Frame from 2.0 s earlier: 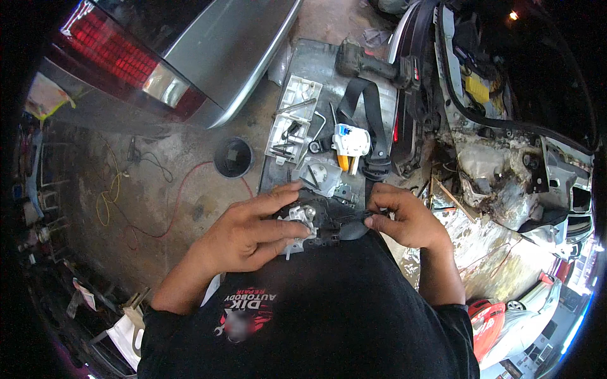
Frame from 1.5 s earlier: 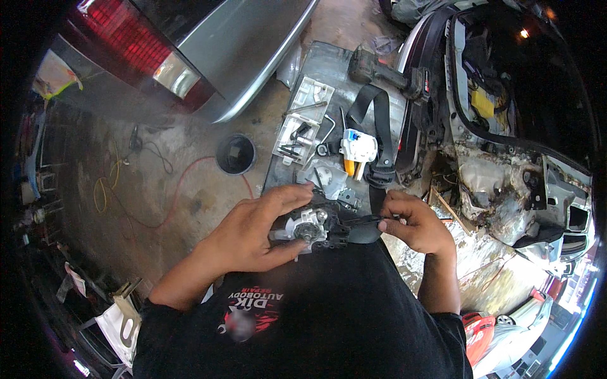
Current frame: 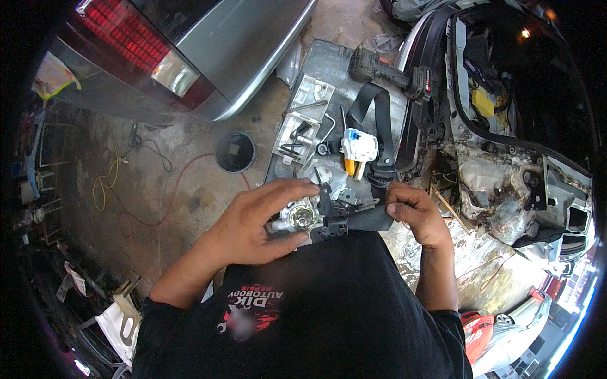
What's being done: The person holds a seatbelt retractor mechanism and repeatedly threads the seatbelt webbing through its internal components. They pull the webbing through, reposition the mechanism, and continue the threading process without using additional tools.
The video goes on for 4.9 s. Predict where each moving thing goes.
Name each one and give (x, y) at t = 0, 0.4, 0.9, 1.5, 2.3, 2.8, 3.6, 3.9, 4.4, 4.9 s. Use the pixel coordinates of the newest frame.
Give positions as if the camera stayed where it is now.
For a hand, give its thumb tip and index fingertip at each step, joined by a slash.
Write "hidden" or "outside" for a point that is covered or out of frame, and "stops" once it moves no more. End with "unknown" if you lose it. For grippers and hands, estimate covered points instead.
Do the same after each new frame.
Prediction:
seatbelt retractor mechanism: (307, 215) (303, 203) (304, 203) (303, 204) (303, 204) (292, 213) (280, 194) (280, 177) (291, 172) (295, 173)
black seatbelt webbing: (372, 219) (363, 209) (367, 206) (372, 201) (372, 200) (368, 208) (348, 228) (323, 223) (334, 219) (335, 214)
left hand: (300, 243)/(311, 192) (301, 249)/(307, 172) (298, 239)/(305, 173) (298, 238)/(304, 179) (297, 233)/(308, 173) (291, 236)/(294, 188) (273, 235)/(262, 171) (283, 211)/(250, 154) (259, 166)/(262, 141) (296, 201)/(267, 156)
right hand: (385, 212)/(391, 213) (364, 227)/(376, 198) (380, 212)/(383, 200) (392, 204)/(395, 193) (392, 203)/(394, 191) (394, 212)/(391, 194) (365, 245)/(370, 224) (337, 251)/(348, 241) (352, 251)/(354, 237) (351, 243)/(355, 231)

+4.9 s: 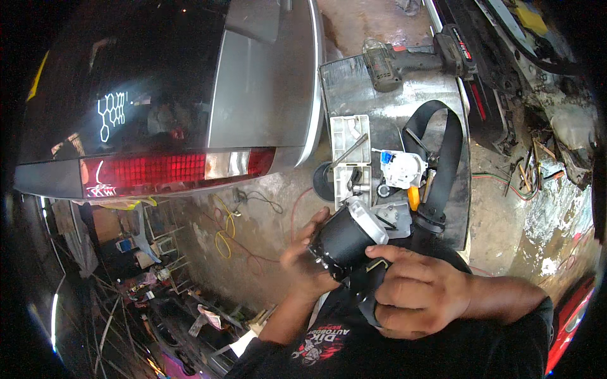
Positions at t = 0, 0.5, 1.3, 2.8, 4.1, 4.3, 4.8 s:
seatbelt retractor mechanism: (347, 240) (345, 248) (341, 250) (361, 235) (378, 254) (379, 258) (374, 266)
black seatbelt webbing: (368, 296) (362, 303) (359, 304) (411, 242) (435, 213) (433, 211) (426, 224)
left hand: (358, 262)/(310, 238) (359, 269)/(310, 251) (324, 259)/(310, 252) (371, 262)/(334, 222) (392, 280)/(367, 227) (385, 286)/(370, 237) (380, 288)/(366, 247)
right hand: (385, 321)/(386, 313) (378, 325)/(385, 320) (376, 325)/(382, 321) (407, 259)/(413, 249) (427, 205)/(418, 203) (427, 208)/(413, 204) (421, 227)/(410, 219)

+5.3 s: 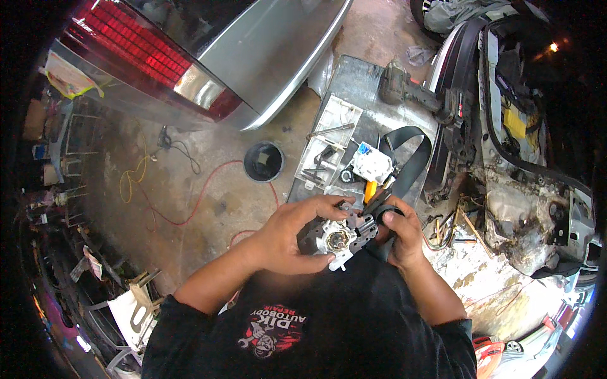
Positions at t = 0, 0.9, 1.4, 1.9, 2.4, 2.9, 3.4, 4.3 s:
seatbelt retractor mechanism: (338, 238) (338, 241) (329, 239) (323, 238) (321, 240) (319, 242) stops
black seatbelt webbing: (388, 212) (402, 188) (400, 189) (401, 195) (402, 197) stops
left hand: (329, 257)/(343, 215) (333, 267)/(347, 207) (331, 265)/(336, 217) (330, 262)/(333, 214) (325, 263)/(331, 220) (323, 266)/(329, 222) (321, 267)/(320, 230) (323, 267)/(322, 231)
right hand: (386, 215)/(373, 211) (340, 258)/(349, 223) (345, 261)/(350, 228) (342, 260)/(342, 243) (341, 263)/(337, 247) (337, 266)/(336, 251) stops

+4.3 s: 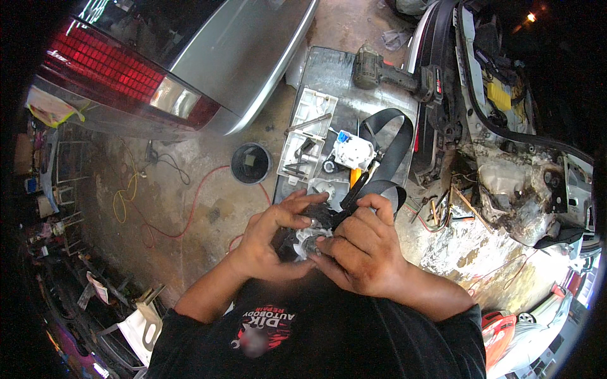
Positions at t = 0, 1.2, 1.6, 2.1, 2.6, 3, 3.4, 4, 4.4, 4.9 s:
seatbelt retractor mechanism: (303, 237) (311, 232) (313, 230) (315, 228) (317, 226) (316, 230) (316, 230) (320, 226) (323, 228) (319, 232)
black seatbelt webbing: (384, 184) (389, 178) (373, 185) (373, 186) (375, 186) (368, 195) (366, 198) (359, 206) (366, 203) (363, 210)
left hand: (314, 261)/(306, 224) (303, 254)/(301, 213) (307, 252)/(308, 205) (305, 252)/(308, 205) (311, 251)/(310, 205) (312, 255)/(306, 213) (317, 251)/(308, 211) (318, 254)/(310, 208) (316, 253)/(314, 208) (315, 252)/(315, 216)
right hand: (322, 258)/(324, 246) (425, 166)/(426, 158) (376, 213)/(375, 183) (388, 186)/(395, 182) (395, 183)/(399, 179) (388, 196)/(396, 190) (387, 201)/(395, 195) (370, 214)/(370, 200) (380, 209)/(379, 197) (377, 216)/(375, 205)

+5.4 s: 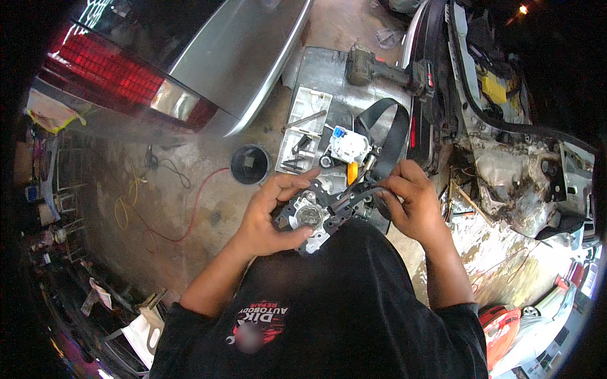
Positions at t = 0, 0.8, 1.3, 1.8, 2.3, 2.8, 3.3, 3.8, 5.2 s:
seatbelt retractor mechanism: (309, 214) (333, 244) (336, 273) (324, 261) (323, 257) (324, 259) (330, 256) (330, 254) (326, 250)
black seatbelt webbing: (362, 197) (380, 226) (375, 238) (360, 237) (365, 237) (365, 242) (370, 241) stops
left hand: (311, 231)/(307, 191) (330, 261)/(335, 216) (343, 287)/(328, 251) (338, 276)/(323, 241) (331, 275)/(325, 235) (330, 270)/(323, 237) (339, 275)/(327, 232) (338, 283)/(331, 234) (325, 262)/(318, 232)
right hand: (382, 195)/(384, 187) (394, 230)/(393, 223) (395, 234)/(389, 229) (382, 244)/(378, 236) (381, 249)/(381, 242) (381, 253)/(382, 245) (383, 253)/(385, 244) (390, 243)/(391, 236) (384, 247)/(384, 241)

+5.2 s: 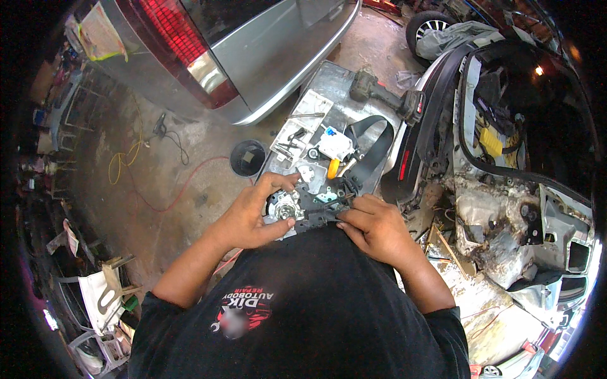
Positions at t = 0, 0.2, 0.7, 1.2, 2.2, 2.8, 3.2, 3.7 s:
black seatbelt webbing: (332, 217) (332, 217) (374, 154) (374, 154) (374, 154) (374, 154) (374, 154) (344, 212)
left hand: (288, 222)/(289, 190) (288, 221)/(290, 190) (300, 229)/(296, 179) (301, 241)/(300, 184) (303, 236)/(304, 181) (303, 227)/(303, 188) (304, 223)/(303, 189) (298, 217)/(294, 183)
right hand: (344, 227)/(344, 219) (344, 226)/(346, 219) (336, 213)/(327, 192) (317, 207)/(313, 188) (317, 200)/(311, 191) (316, 205)/(319, 190) (316, 206)/(320, 193) (349, 221)/(355, 212)

